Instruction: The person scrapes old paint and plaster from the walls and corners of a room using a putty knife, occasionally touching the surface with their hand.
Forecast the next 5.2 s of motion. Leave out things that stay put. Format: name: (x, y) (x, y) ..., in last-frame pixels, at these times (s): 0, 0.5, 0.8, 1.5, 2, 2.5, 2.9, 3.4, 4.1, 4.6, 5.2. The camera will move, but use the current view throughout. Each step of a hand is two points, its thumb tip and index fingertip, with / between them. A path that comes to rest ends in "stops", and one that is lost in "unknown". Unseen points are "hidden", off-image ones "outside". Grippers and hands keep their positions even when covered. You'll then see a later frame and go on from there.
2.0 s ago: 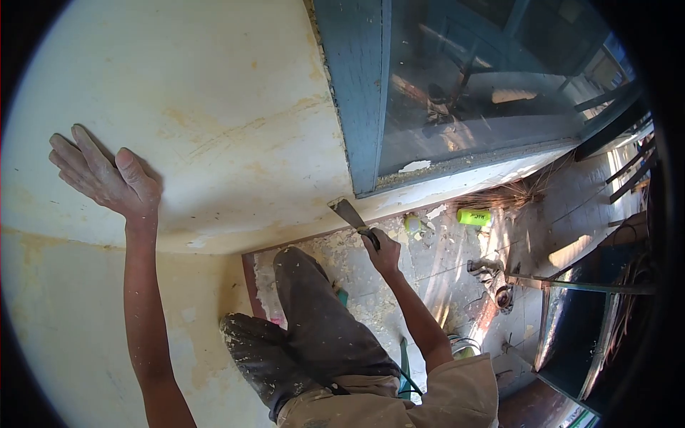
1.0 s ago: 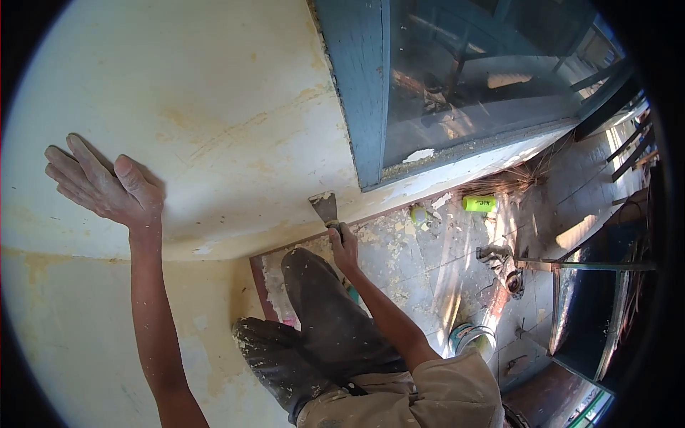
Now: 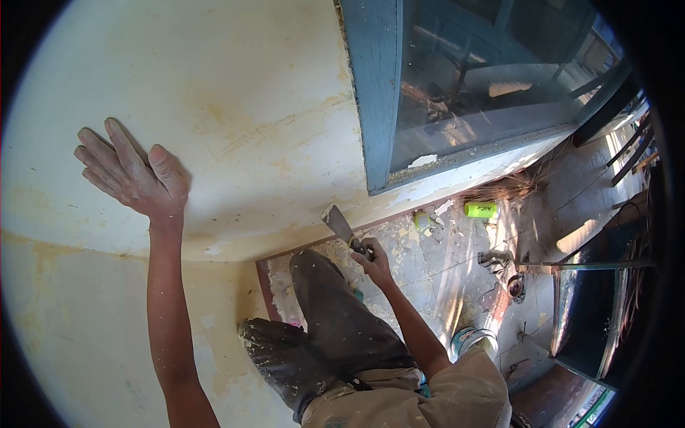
metal putty knife with dark handle: (348, 235) (357, 230) (348, 228) (347, 227) (360, 228) (366, 220) (364, 216) (366, 202) (367, 202) (352, 182) (345, 208)
left hand: (153, 148)/(108, 118) (153, 147)/(106, 116) (155, 147)/(108, 119) (152, 148)/(107, 115) (152, 148)/(106, 116) (154, 148)/(106, 118) (155, 146)/(110, 115) (155, 149)/(109, 117) (153, 147)/(109, 118) (224, 200)/(187, 180) (316, 330)/(319, 324)
right hand: (354, 252)/(359, 248) (361, 242)/(357, 250) (352, 238)/(349, 248) (350, 234)/(352, 246) (364, 235)/(361, 246) (369, 226)/(366, 235) (368, 223)/(367, 239) (367, 211)/(364, 228) (369, 212)/(367, 231) (353, 195)/(352, 214) (346, 217)/(347, 238)

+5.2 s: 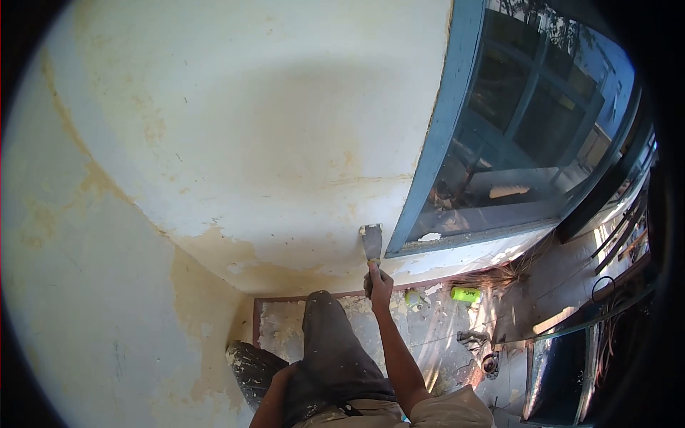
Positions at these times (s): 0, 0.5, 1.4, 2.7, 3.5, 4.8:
metal putty knife with dark handle: (372, 256) (388, 204) (210, 243) (242, 255) (261, 257) (208, 267)
left hand: (304, 368)/(307, 364) (305, 356)/(307, 350) (303, 350)/(305, 347) (309, 348)/(308, 345) (309, 348)/(310, 347) (301, 350)/(301, 347)
right hand: (373, 262)/(368, 280) (390, 216)/(397, 230) (222, 255)/(228, 240) (260, 271)/(254, 257) (279, 275)/(274, 260) (221, 276)/(218, 265)

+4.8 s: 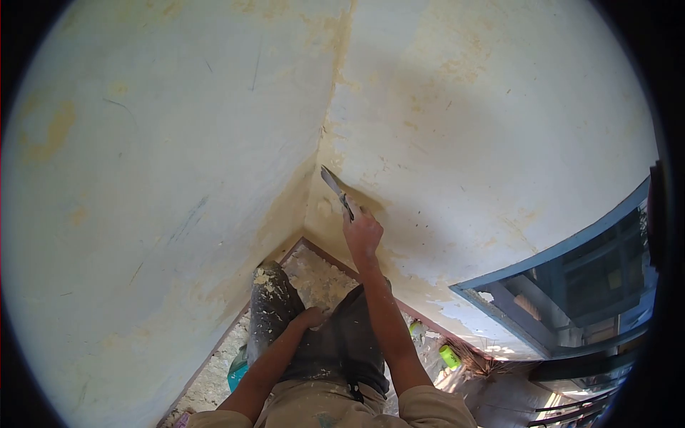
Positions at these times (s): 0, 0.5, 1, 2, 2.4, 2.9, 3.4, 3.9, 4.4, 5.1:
metal putty knife with dark handle: (339, 193) (416, 244) (353, 204) (379, 225) (395, 233) (372, 225) (365, 213) (398, 243) (344, 206) (346, 208)
right hand: (346, 209)/(351, 198) (418, 264)/(426, 254) (359, 222)/(366, 211) (382, 245)/(390, 233) (398, 253)/(405, 240) (379, 245)/(383, 232) (368, 234)/(373, 222) (398, 262)/(404, 252) (348, 224)/(352, 212) (351, 225)/(361, 219)

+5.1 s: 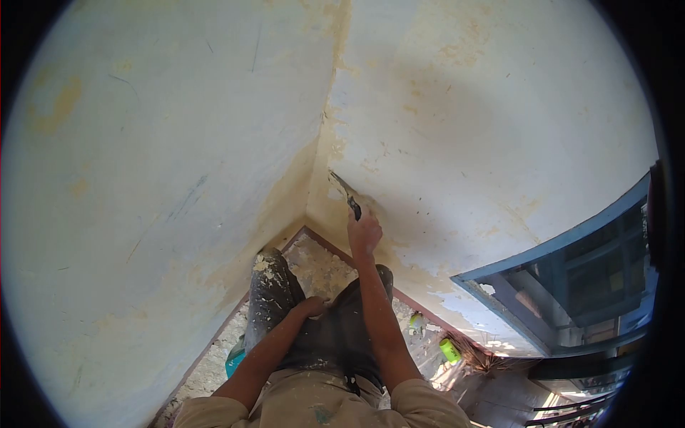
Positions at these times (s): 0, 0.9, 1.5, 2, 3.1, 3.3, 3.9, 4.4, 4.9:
metal putty knife with dark handle: (347, 194) (381, 230) (355, 250) (395, 283) (333, 179) (329, 166) (357, 163) (353, 157) (352, 151)
left hand: (330, 305)/(329, 300) (336, 306)/(329, 301) (332, 301)/(330, 297) (330, 306)/(326, 303) (329, 180)/(334, 191) (326, 164)/(332, 174) (350, 161)/(362, 165) (348, 158)/(355, 163) (353, 149)/(358, 151)
right hand: (352, 211)/(361, 205) (384, 248)/(391, 241) (360, 264)/(368, 260) (387, 301)/(393, 297) (324, 209)/(329, 204) (321, 193)/(328, 188) (361, 188)/(367, 179) (350, 186)/(362, 174) (348, 181)/(360, 170)

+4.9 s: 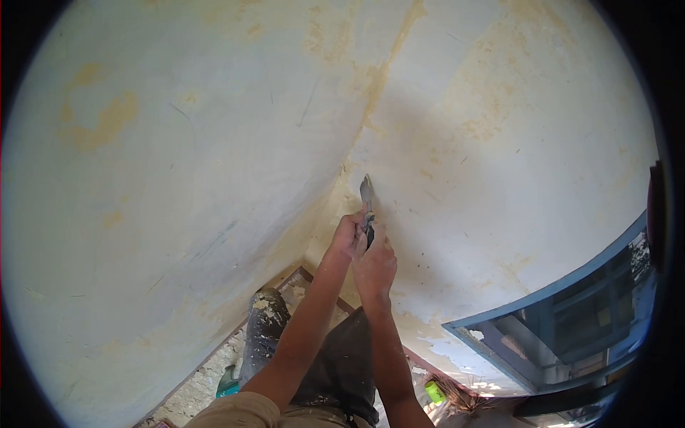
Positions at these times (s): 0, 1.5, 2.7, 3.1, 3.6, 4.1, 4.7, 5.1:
metal putty knife with dark handle: (369, 209) (364, 194) (348, 206) (358, 225) (363, 219) (345, 213) (350, 224) (357, 230)
left hand: (369, 205)/(374, 208) (354, 192)/(366, 197) (344, 210)/(350, 211) (350, 227)/(358, 230) (359, 221)/(364, 224) (343, 219)/(350, 222) (346, 228)/(351, 229) (350, 229)/(356, 230)
right hand: (364, 238)/(376, 228) (369, 225)/(378, 221) (349, 238)/(357, 232) (359, 250)/(367, 241) (364, 243)/(373, 232) (347, 239)/(355, 233) (348, 246)/(358, 232) (356, 252)/(364, 236)

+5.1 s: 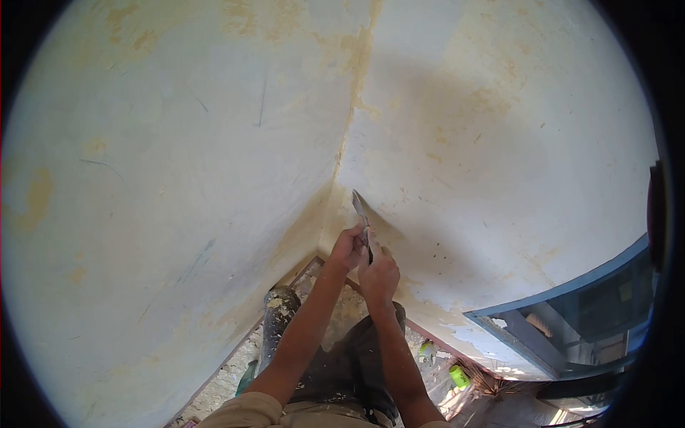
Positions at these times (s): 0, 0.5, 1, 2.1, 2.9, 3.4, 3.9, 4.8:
metal putty knife with dark handle: (364, 223) (367, 226) (350, 217) (350, 226) (347, 220) (340, 218) (342, 217) (375, 282)
left hand: (357, 221)/(364, 221) (360, 227)/(366, 229) (346, 215)/(353, 217) (346, 224)/(353, 227) (344, 217)/(351, 219) (337, 210)/(343, 214) (338, 207)/(348, 210) (374, 271)/(378, 275)
right hand: (363, 249)/(371, 230) (367, 254)/(374, 235) (350, 242)/(359, 222) (347, 252)/(355, 234) (353, 242)/(358, 225) (341, 245)/(351, 227) (347, 242)/(354, 225) (371, 309)/(375, 297)

